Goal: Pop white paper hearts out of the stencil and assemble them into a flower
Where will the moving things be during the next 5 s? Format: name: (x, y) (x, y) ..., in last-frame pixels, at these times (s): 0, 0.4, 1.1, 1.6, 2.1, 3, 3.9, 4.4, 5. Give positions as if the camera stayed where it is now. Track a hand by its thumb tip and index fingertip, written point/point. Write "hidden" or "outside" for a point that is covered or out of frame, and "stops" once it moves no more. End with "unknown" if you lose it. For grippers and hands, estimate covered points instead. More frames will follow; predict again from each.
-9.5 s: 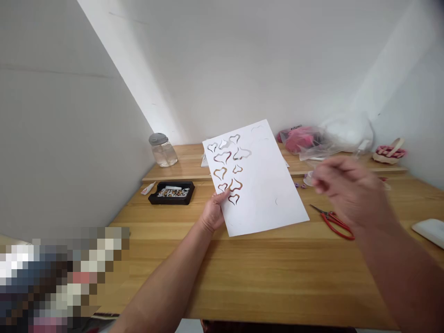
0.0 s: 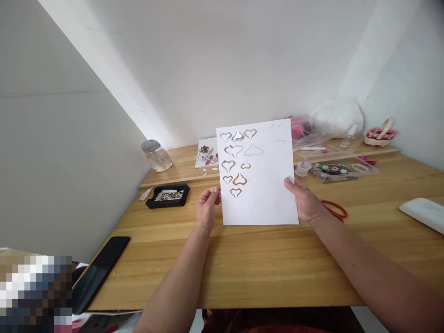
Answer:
white paper sheet with heart cutouts: (257, 173) (255, 174) (250, 179) (252, 174) (258, 169) (247, 190) (233, 186) (238, 189) (241, 188)
left hand: (219, 189)/(219, 196) (215, 188)/(218, 192) (215, 189)/(211, 185) (218, 192)/(215, 188) (217, 193)/(217, 189) (218, 187)/(224, 186) (208, 184)/(215, 181) (211, 185)/(219, 182) (212, 185)/(221, 182)
right hand: (282, 179)/(276, 176) (281, 179)/(275, 176) (277, 184)/(270, 181) (278, 181)/(273, 179) (281, 178)/(277, 174) (269, 188)/(265, 188) (265, 201)/(260, 193) unknown

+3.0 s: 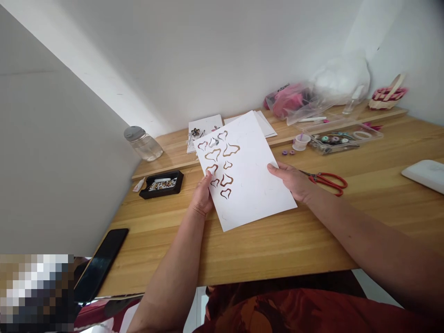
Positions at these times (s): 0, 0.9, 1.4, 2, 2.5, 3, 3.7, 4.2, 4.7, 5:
white paper sheet with heart cutouts: (242, 171) (227, 168) (233, 171) (236, 170) (235, 170) (235, 173) (245, 183) stops
left hand: (211, 170)/(218, 169) (201, 169)/(208, 165) (204, 169)/(212, 165) (204, 169)/(214, 165) (204, 169)/(215, 165) (204, 169)/(215, 165) (215, 173)/(222, 172) stops
right hand: (266, 167)/(261, 166) (262, 180)/(256, 172) unknown

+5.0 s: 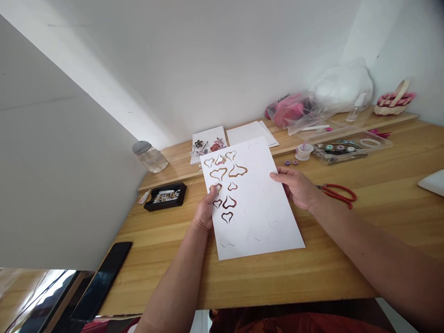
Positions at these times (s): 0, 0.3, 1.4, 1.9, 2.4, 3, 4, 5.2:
white paper sheet with heart cutouts: (247, 197) (247, 197) (247, 187) (247, 191) (249, 211) (249, 218) (246, 210) (256, 154)
right hand: (268, 175)/(267, 176) (266, 177)/(264, 176) (266, 176)/(264, 176) (265, 177)/(264, 177) (259, 189)/(257, 188) (255, 193)/(253, 194) (261, 185)/(257, 186) (283, 157)/(279, 154)

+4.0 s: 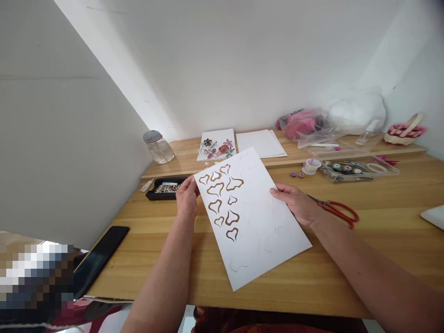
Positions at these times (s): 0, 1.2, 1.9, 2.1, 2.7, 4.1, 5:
white paper sheet with heart cutouts: (248, 214) (266, 161) (257, 163) (259, 167) (258, 166) (249, 177) (247, 179)
left hand: (198, 177)/(198, 178) (220, 192)/(219, 186) (231, 193)/(230, 185) (228, 194)/(228, 187) (221, 187)/(222, 183) (214, 187)/(215, 180) (212, 184)/(213, 177)
right hand: (268, 191)/(263, 192) (294, 168)/(289, 164) (288, 173)/(283, 166) (298, 168)/(292, 163) (297, 167)/(296, 162) (307, 166)/(298, 166) (296, 170)/(286, 171)

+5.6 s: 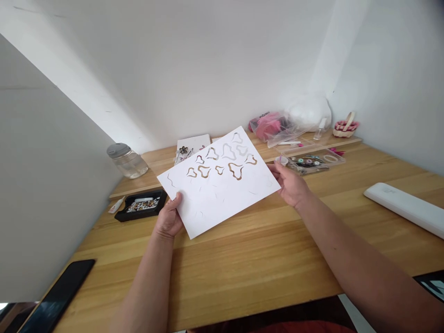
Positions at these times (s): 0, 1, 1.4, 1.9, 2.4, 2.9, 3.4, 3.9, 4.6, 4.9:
white paper sheet with heart cutouts: (218, 181) (219, 173) (229, 175) (229, 177) (223, 172) (227, 177) (229, 174) (232, 169) stops
left hand: (183, 192)/(186, 186) (180, 191)/(184, 184) (184, 191)/(191, 186) (183, 190)/(192, 185) (178, 189)/(188, 184) (185, 189)/(191, 187) (178, 188)/(192, 184) (186, 190)/(189, 192) (171, 190)/(190, 187) (186, 190)/(188, 188)

